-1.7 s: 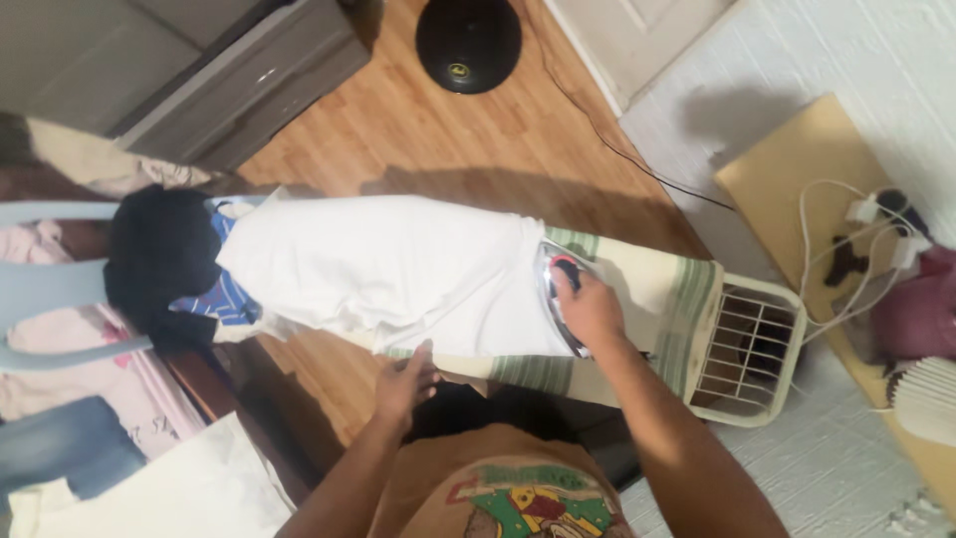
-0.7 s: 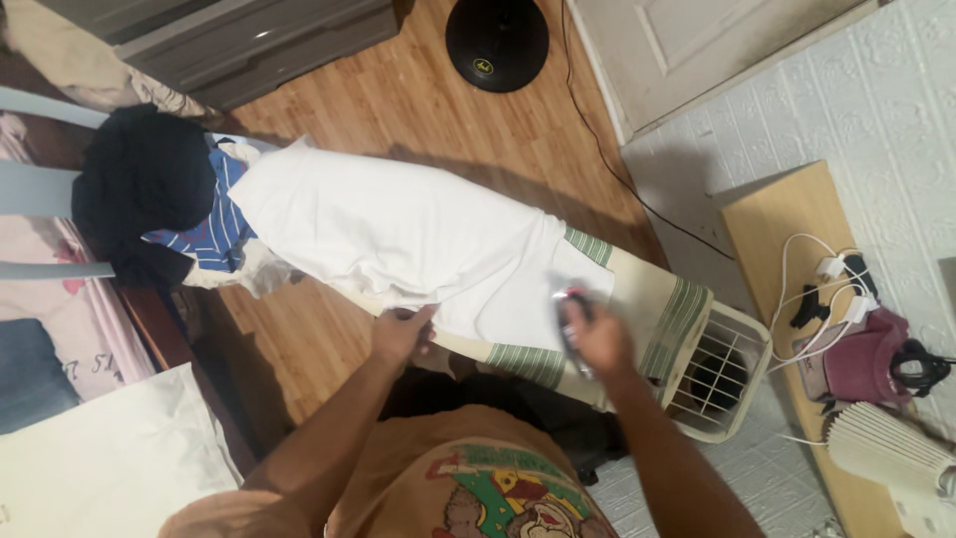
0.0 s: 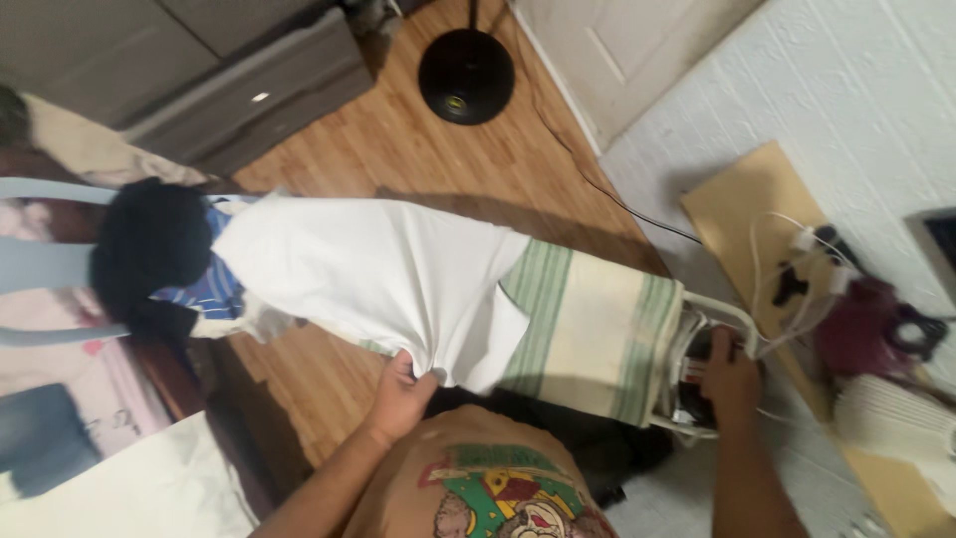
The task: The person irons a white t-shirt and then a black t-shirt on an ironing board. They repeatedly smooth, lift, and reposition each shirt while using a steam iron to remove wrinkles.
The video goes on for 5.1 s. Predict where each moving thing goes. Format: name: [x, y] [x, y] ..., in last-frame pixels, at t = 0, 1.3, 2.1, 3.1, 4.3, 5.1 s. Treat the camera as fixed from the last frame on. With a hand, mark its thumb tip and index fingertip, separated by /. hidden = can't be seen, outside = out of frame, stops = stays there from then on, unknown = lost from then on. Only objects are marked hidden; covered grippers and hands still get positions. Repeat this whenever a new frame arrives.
white t-shirt: [385, 276] [373, 245] [509, 300] [503, 310] [517, 304] [490, 302]
steam iron: [705, 371] [720, 351] stops
left hand: [438, 373]/[440, 350] [198, 233]/[218, 215] [348, 301]/[355, 310] [316, 386]/[328, 389] [347, 308]/[334, 314] [295, 285]/[298, 289]
right hand: [722, 331]/[721, 358] [606, 215]/[589, 209] [649, 382]/[642, 364] [663, 410]/[662, 399] [654, 407]/[657, 405] [640, 413]/[638, 418]

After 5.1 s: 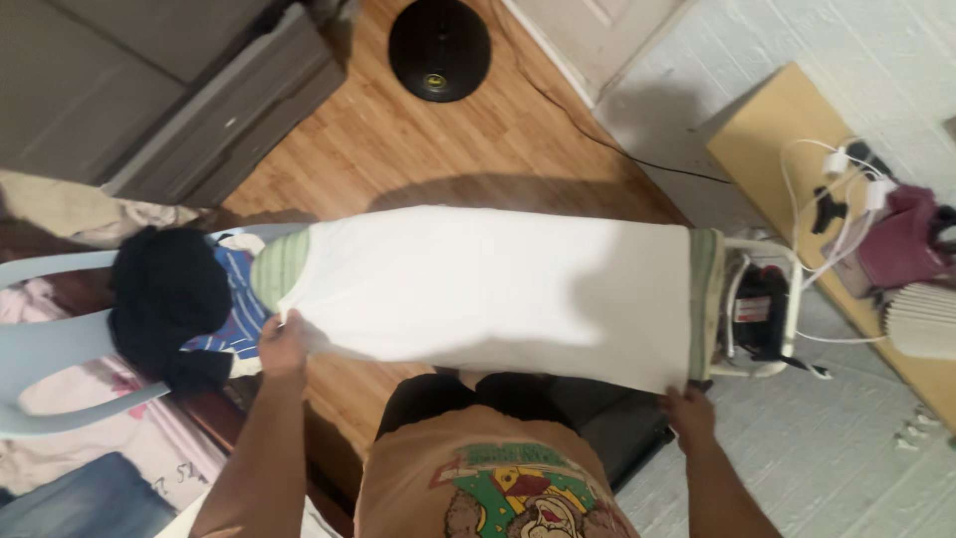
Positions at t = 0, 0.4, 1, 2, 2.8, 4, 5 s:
white t-shirt: [493, 293] [470, 294] [450, 298] [462, 305] [457, 287] [439, 284] [449, 282]
steam iron: [756, 311] [756, 311] [756, 311] [756, 311] [715, 309] [433, 312] [444, 330]
left hand: [292, 312]/[297, 315] [296, 338]/[277, 342] [279, 328]/[244, 320] [281, 349]/[277, 351] [282, 319]/[258, 326] [263, 316]/[268, 314] [262, 310]/[267, 312]
right hand: [664, 380]/[664, 385] [675, 307]/[681, 309] [648, 249]/[658, 254] [640, 392]/[648, 395] [723, 275]/[723, 310] [423, 323]/[451, 317] [439, 344]/[462, 346]

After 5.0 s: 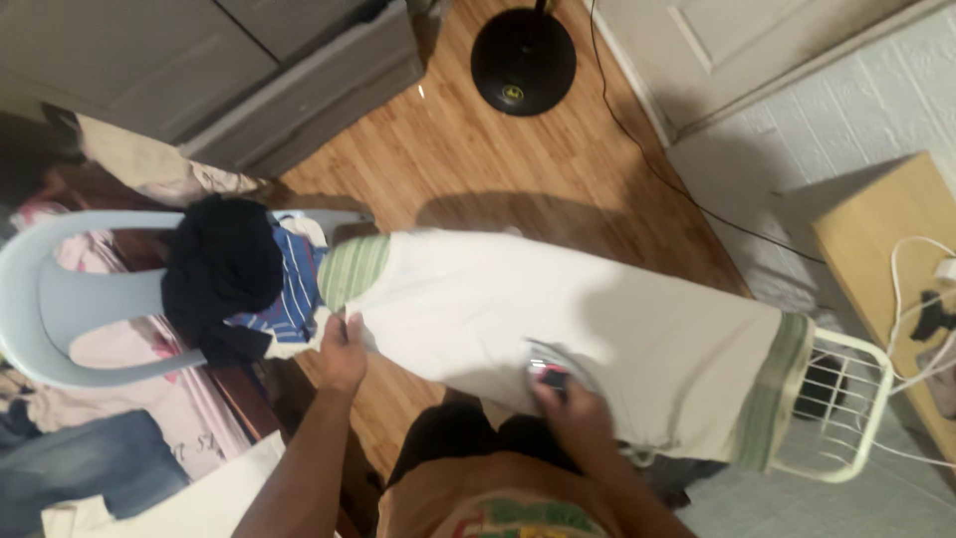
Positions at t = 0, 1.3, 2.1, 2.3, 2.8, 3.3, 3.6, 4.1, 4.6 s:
white t-shirt: [560, 326] [607, 352] [607, 352] [607, 352] [547, 331] [559, 346] [570, 339] [553, 335] [560, 331]
steam iron: [557, 381] [700, 517] [707, 515] [687, 463] [700, 383] [609, 418] [511, 331] [631, 377] [488, 290]
left hand: [357, 317]/[358, 318] [667, 395]/[677, 389] [764, 478]/[754, 470] [749, 430]/[749, 432] [383, 296]/[377, 288] [401, 272]/[378, 272] [395, 266]/[389, 274] [415, 256]/[408, 260] [400, 260]/[387, 248]
right hand: [538, 387]/[558, 391] [700, 508]/[700, 507] [671, 509]/[673, 502] [624, 449]/[629, 429] [703, 357]/[701, 371] [609, 400]/[616, 403] [490, 331]/[514, 333] [639, 343]/[641, 357] [465, 286]/[491, 288]

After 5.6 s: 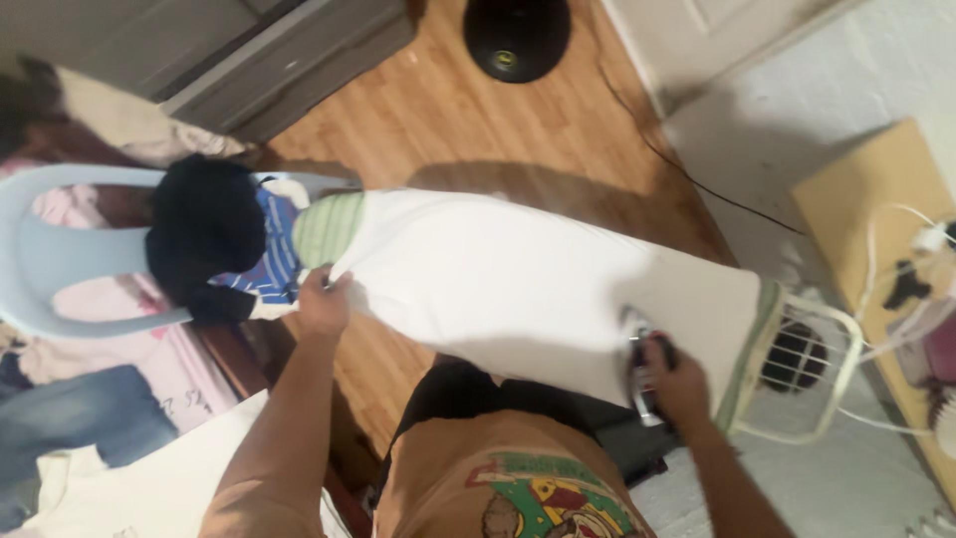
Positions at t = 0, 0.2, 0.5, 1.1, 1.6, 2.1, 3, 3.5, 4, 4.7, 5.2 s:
steam iron: [645, 366] [532, 337] [430, 310] [478, 291] [555, 289] [738, 366] [808, 372] [805, 368] [805, 368] [805, 368] [795, 393]
left hand: [349, 277]/[335, 270] [342, 274]/[337, 266] [353, 277]/[343, 260] [355, 272]/[347, 259] [378, 284]/[349, 252] [381, 287]/[330, 274] [356, 290]/[358, 302] [367, 311]/[372, 305] [374, 357]/[363, 360] [360, 280]/[330, 263] [357, 237]/[353, 238]
right hand: [648, 344]/[654, 354] [513, 343]/[526, 344] [392, 320]/[424, 314] [465, 276]/[481, 287] [548, 272]/[564, 280] [757, 332]/[763, 349] [823, 332]/[817, 344] [694, 378]/[741, 371] [704, 443]/[708, 447] [793, 383]/[827, 386] [805, 360]/[804, 388]

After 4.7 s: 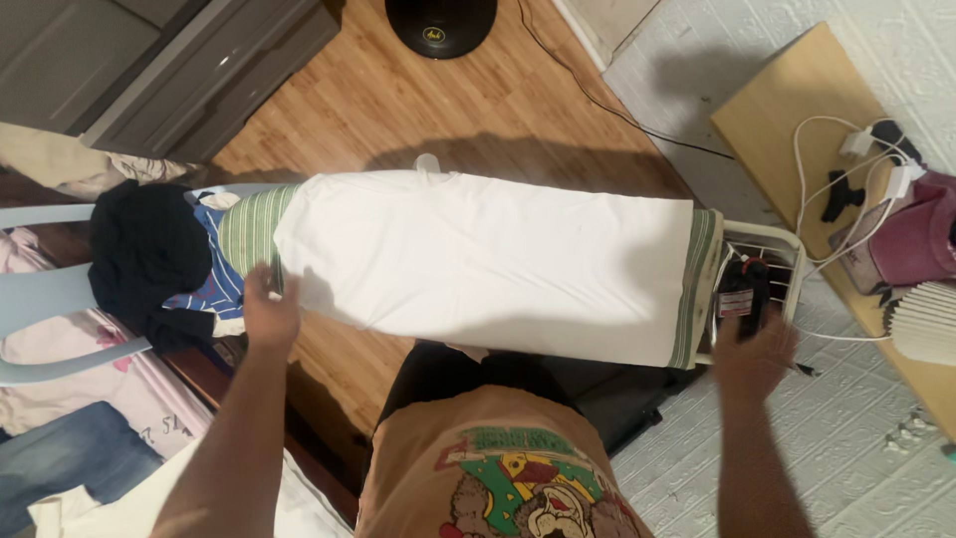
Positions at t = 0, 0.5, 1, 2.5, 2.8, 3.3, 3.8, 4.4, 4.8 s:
steam iron: [741, 302] [736, 328] [493, 316] [643, 303] [563, 286] [669, 269] [569, 291] [549, 279] [416, 253]
left hand: [295, 280]/[263, 267] [285, 237]/[284, 240] [318, 235]/[290, 212] [511, 211]/[508, 199] [529, 188]/[522, 185] [454, 199]/[447, 174] [328, 230]/[308, 226] [320, 215]/[314, 223] [341, 204]/[337, 207]
right hand: [733, 319]/[766, 317] [741, 294]/[748, 323] [458, 329]/[489, 331] [638, 285]/[647, 299] [532, 288]/[556, 301] [679, 233]/[688, 259] [567, 268]/[575, 285] [546, 243]/[560, 266] [403, 241]/[428, 256]

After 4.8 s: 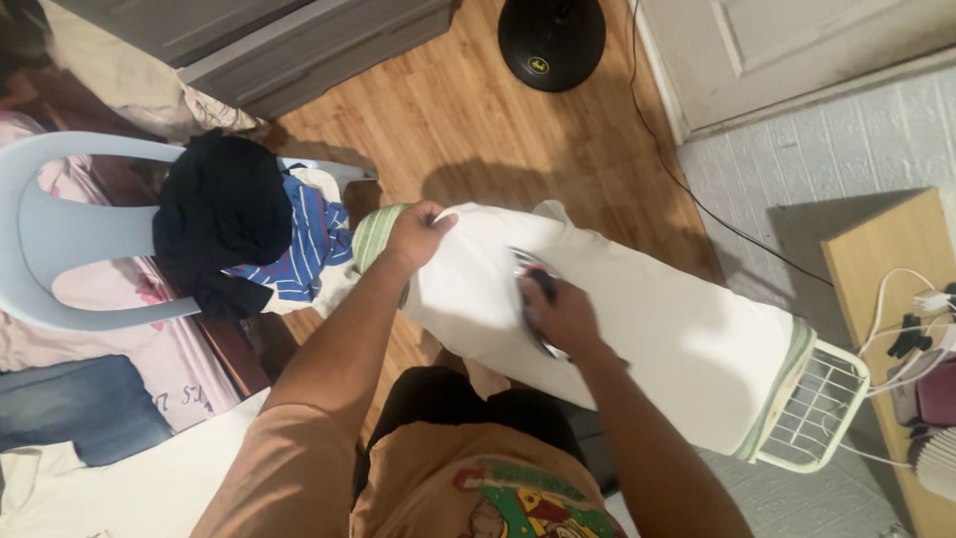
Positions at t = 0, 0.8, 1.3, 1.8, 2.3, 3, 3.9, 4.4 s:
white t-shirt: [597, 321] [605, 307] [572, 309] [563, 311] [597, 320] [601, 321] [599, 332] [590, 359]
steam iron: [538, 299] [472, 277] [616, 309] [757, 399] [557, 357] [528, 283] [827, 442] [802, 432]
left hand: [456, 221]/[446, 221] [421, 240]/[414, 236] [420, 259]/[397, 248] [394, 261]/[386, 256] [409, 255]/[410, 254] [437, 246]/[420, 234] [429, 324]/[428, 319] [409, 367]/[419, 362]
right hand: [527, 284]/[537, 300] [453, 278]/[472, 275] [608, 287]/[620, 294] [792, 369]/[769, 377] [540, 362]/[554, 369] [496, 275]/[521, 278] [853, 407]/[843, 427] [829, 395]/[829, 407]

